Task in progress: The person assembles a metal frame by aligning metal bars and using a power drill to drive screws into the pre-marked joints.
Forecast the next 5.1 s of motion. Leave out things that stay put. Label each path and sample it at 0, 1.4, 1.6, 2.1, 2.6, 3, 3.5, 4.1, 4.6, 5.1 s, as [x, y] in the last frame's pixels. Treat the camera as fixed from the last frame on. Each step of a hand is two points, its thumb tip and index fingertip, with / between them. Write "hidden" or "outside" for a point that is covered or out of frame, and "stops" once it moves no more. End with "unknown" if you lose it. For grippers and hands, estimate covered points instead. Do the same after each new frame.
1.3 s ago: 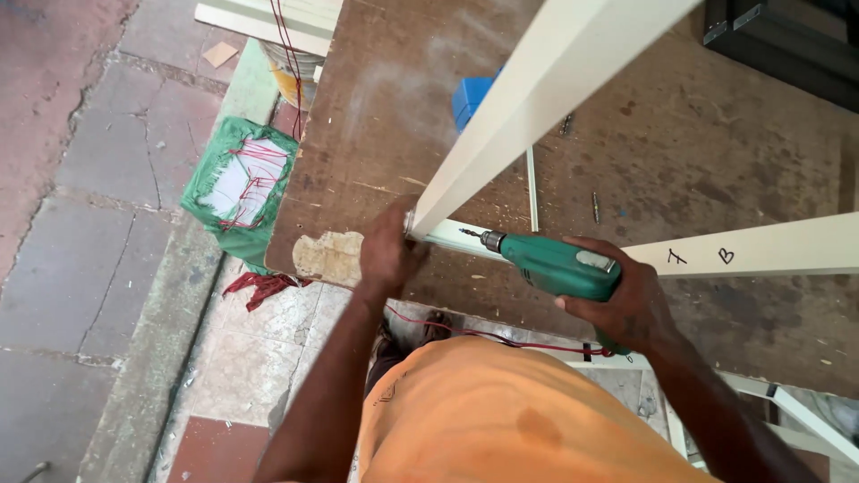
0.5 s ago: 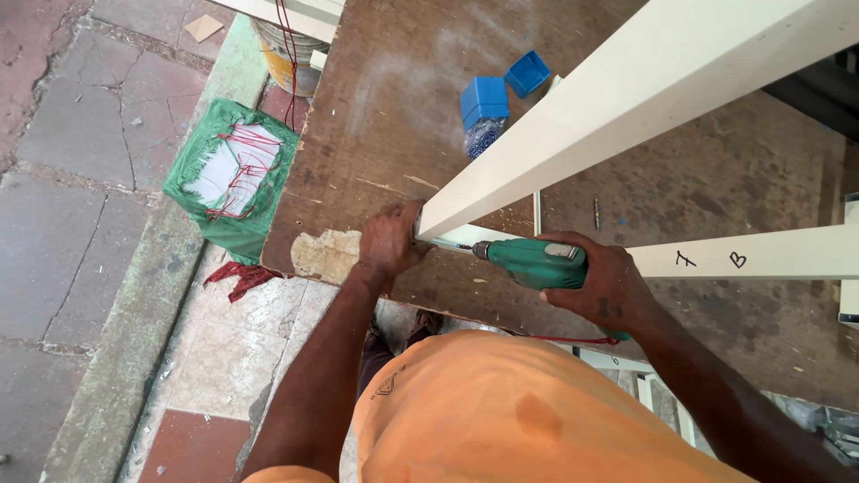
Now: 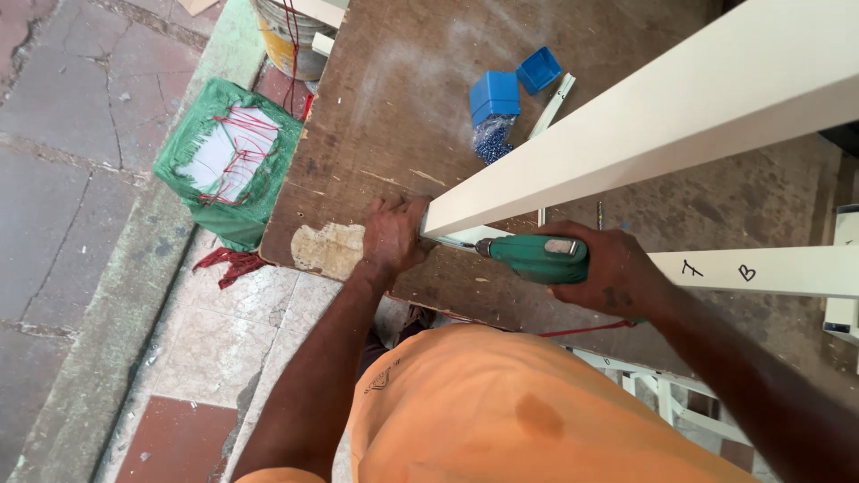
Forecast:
green power drill: [540, 258] [500, 256] [503, 262] [494, 286] [503, 281] [537, 249] [632, 329] [733, 386] [686, 323] [704, 331]
cream rectangular metal frame: [604, 141] [579, 180] [527, 213] [527, 213] [527, 213] [638, 132] [530, 89] [440, 118] [535, 130] outside
left hand: [434, 247]/[427, 204] [439, 249]/[426, 203] [485, 289]/[470, 250] [512, 303]/[504, 242] [511, 286]/[505, 236] [495, 240]/[458, 178] [501, 246]/[499, 207] [495, 260]/[489, 237] [575, 233]/[561, 182] outside
right hand: [552, 292]/[540, 234] [541, 283]/[497, 231] [535, 294]/[503, 237] [527, 322]/[512, 253] [529, 309]/[505, 249] [561, 282]/[519, 227] [640, 378]/[633, 307] [727, 400]/[735, 375] [694, 320]/[707, 320] [790, 345]/[851, 306]

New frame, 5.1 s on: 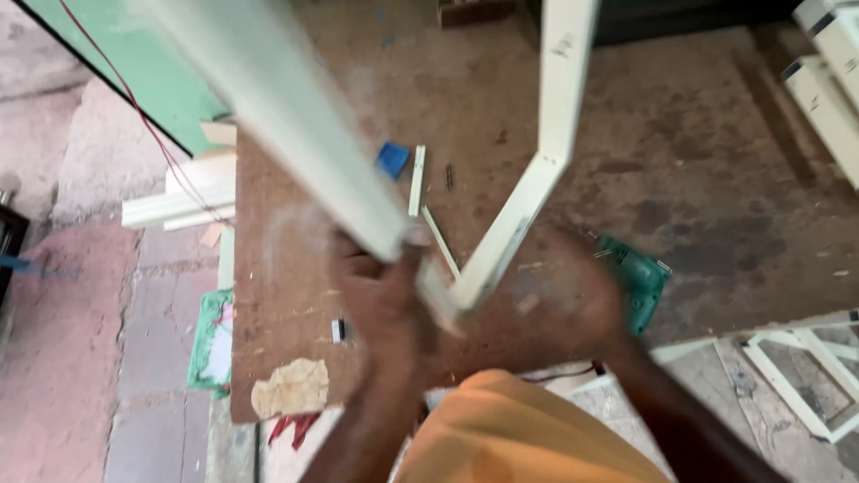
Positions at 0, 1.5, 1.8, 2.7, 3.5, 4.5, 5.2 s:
cream rectangular metal frame: [322, 154] [239, 222] [227, 223] [252, 228] [250, 287] stops
thin cream metal strip: [442, 243] [442, 243] [442, 243] [404, 326] [397, 327] [426, 322] [426, 323]
left hand: [426, 239]/[382, 211] [330, 319]/[322, 288] [333, 321]/[321, 287] [334, 316]/[311, 289] [385, 357]/[380, 340] [400, 334]/[400, 323] [401, 334]/[402, 322]
right hand: [542, 297]/[562, 241] [530, 301]/[527, 269] [529, 326]/[538, 330] [441, 322]/[427, 317] [426, 327]/[410, 317] [448, 324]/[443, 313] [445, 324]/[442, 313]

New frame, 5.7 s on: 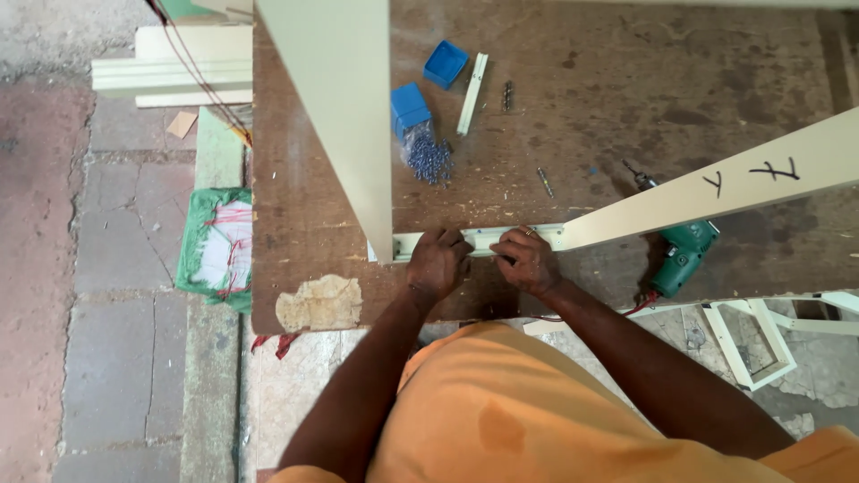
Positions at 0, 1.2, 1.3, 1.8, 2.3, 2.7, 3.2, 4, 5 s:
green power drill: [686, 247] [686, 247] [686, 247] [714, 237] [677, 284] [687, 267] [684, 248] [824, 308] [556, 244]
thin cream metal strip: [481, 254] [487, 246] [498, 248] [509, 252] [495, 254] [493, 250] [498, 245] [491, 252] [469, 245]
right hand: [497, 258]/[494, 248] [525, 287]/[525, 278] [571, 303]/[572, 294] [633, 186]/[635, 179] [619, 169]/[623, 156] [620, 173]/[628, 157] [658, 254]/[715, 225] [851, 358]/[811, 299] [573, 276]/[558, 220]

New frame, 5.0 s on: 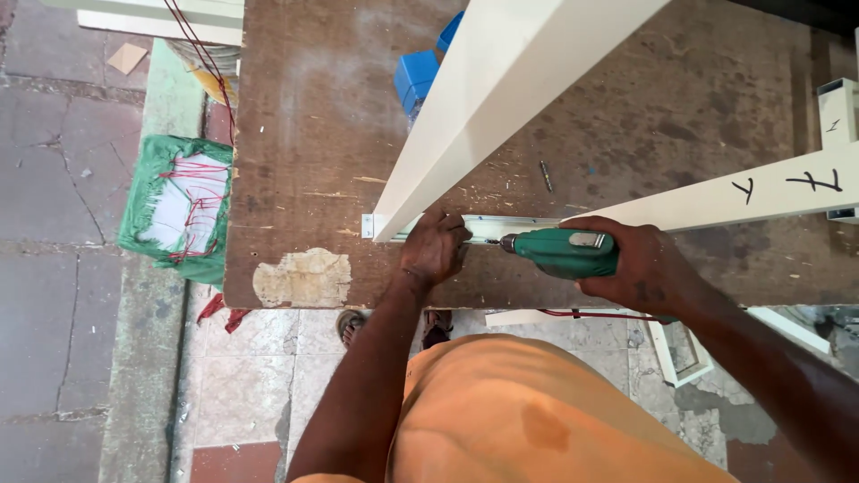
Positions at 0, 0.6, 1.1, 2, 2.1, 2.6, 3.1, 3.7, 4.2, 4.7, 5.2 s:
green power drill: [564, 251] [558, 248] [554, 243] [553, 240] [549, 238] [538, 246] [530, 245] [525, 247] [545, 235] [569, 207] [550, 193]
left hand: [465, 245]/[467, 239] [466, 241]/[468, 237] [467, 240]/[469, 236] [467, 240]/[467, 234] [466, 240]/[467, 235] [463, 241]/[469, 238] [465, 244]/[470, 242] [464, 244]/[467, 243] [449, 241]/[456, 230] [434, 235]/[431, 229] [441, 255]/[439, 241]
right hand: [578, 285]/[568, 227] [569, 281]/[559, 224] [569, 278]/[556, 220] [568, 274]/[552, 218] [567, 273]/[547, 217] [568, 285]/[524, 220] [566, 280]/[513, 229] [565, 272]/[513, 224] [579, 267]/[538, 213] [557, 225]/[565, 182] [532, 202]/[539, 182]

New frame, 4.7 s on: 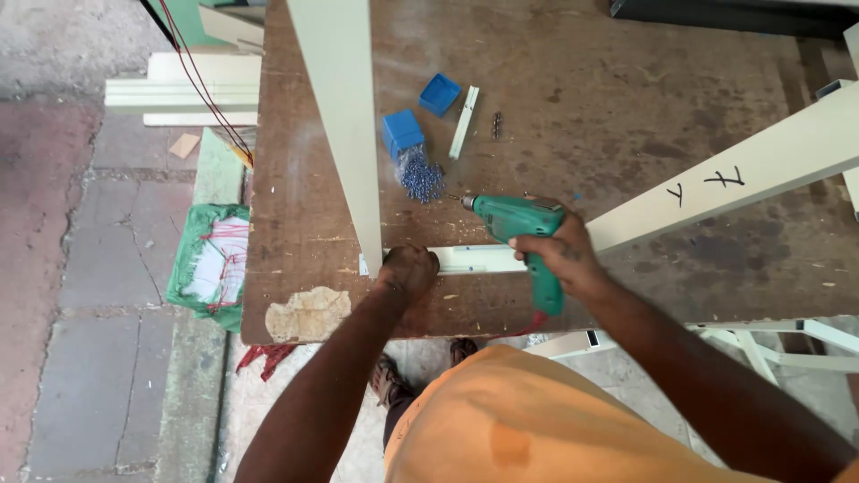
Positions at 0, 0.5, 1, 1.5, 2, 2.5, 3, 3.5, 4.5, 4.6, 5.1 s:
green power drill: [521, 225] [510, 216] [540, 258] [557, 294] [546, 300] [504, 280] [469, 266] [462, 260] [423, 257] [422, 253] [402, 280]
cream rectangular metal frame: [346, 127] [346, 127] [346, 127] [346, 127] [346, 127] [346, 127] [356, 160] [336, 159] [359, 192] stops
thin cream metal strip: [446, 270] [446, 270] [408, 270] stops
left hand: [424, 269]/[422, 264] [426, 284]/[424, 272] [424, 258]/[432, 254] [433, 247]/[434, 245] [431, 252]/[429, 247] [388, 265]/[397, 280] [390, 265]/[391, 273] stops
right hand: [515, 243]/[521, 205] [498, 227]/[505, 209] [542, 284]/[546, 236] [565, 328]/[561, 270] [552, 340]/[553, 276] [517, 317]/[505, 257] [485, 298]/[470, 243] [481, 291]/[462, 237] [460, 265]/[406, 239] [458, 262]/[410, 242] [436, 292]/[393, 266]

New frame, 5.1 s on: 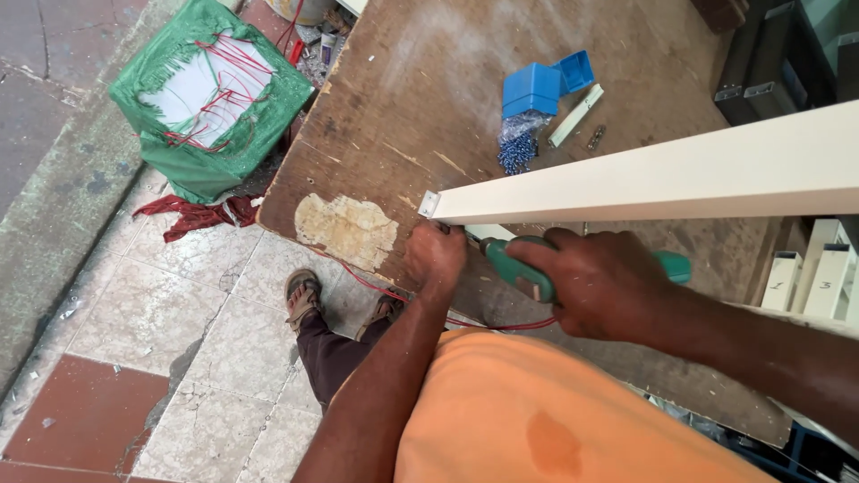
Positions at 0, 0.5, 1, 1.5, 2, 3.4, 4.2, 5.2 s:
green power drill: [521, 270] [524, 275] [560, 243] [610, 287] [635, 329] [652, 359] [615, 332] [571, 273]
cream rectangular metal frame: [624, 181] [616, 182] [622, 176] [698, 139] [698, 139] [698, 139] [698, 139] [689, 123]
left hand: [459, 222]/[446, 231] [460, 223]/[446, 232] [460, 221]/[447, 229] [464, 220]/[458, 234] [499, 235]/[497, 237] [531, 242]/[536, 248] [469, 244]/[471, 258] [457, 207]/[447, 234]
right hand: [560, 303]/[514, 249] [561, 316]/[518, 245] [579, 278]/[571, 217] [617, 332]/[617, 261] [637, 375]/[642, 309] [644, 402]/[669, 340] [611, 375]/[621, 312] [582, 314]/[581, 249]

